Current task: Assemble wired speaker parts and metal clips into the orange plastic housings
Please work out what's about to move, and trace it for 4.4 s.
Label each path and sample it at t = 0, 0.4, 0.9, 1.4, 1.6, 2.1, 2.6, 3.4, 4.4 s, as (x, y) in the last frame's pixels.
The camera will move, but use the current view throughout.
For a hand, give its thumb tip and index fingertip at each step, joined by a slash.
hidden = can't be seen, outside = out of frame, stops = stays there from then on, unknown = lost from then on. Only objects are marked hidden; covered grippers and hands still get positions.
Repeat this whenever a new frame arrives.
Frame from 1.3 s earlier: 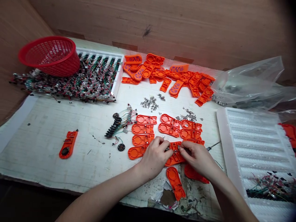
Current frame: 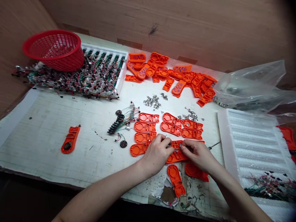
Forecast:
orange plastic housing with speaker: (175, 145) (175, 145) (176, 145) (176, 146) (175, 146) (176, 148) (92, 115) (80, 116) (80, 116)
wired speaker part: (120, 113) (120, 113) (120, 113) (120, 113) (120, 113) (120, 113) (120, 113) (116, 105) (144, 154)
left hand: (174, 150)/(172, 152) (174, 150)/(172, 152) (171, 150)/(174, 144) (171, 151)/(175, 145) (171, 152)/(175, 145) (172, 151)/(173, 148) (93, 123)/(87, 114) (114, 108)/(115, 102) (135, 155)/(140, 152)
right hand: (181, 147)/(187, 153) (182, 148)/(186, 153) (181, 147)/(193, 148) (186, 143)/(186, 142) (182, 149)/(185, 152) (180, 151)/(188, 147) unknown

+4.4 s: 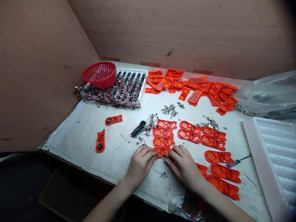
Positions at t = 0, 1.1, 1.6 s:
wired speaker part: (163, 158) (170, 155) (173, 154)
left hand: (156, 156)/(160, 154) (166, 156)/(168, 158) (165, 159)/(164, 151)
right hand: (168, 159)/(168, 161) (173, 158)/(173, 162) (173, 154)/(176, 160)

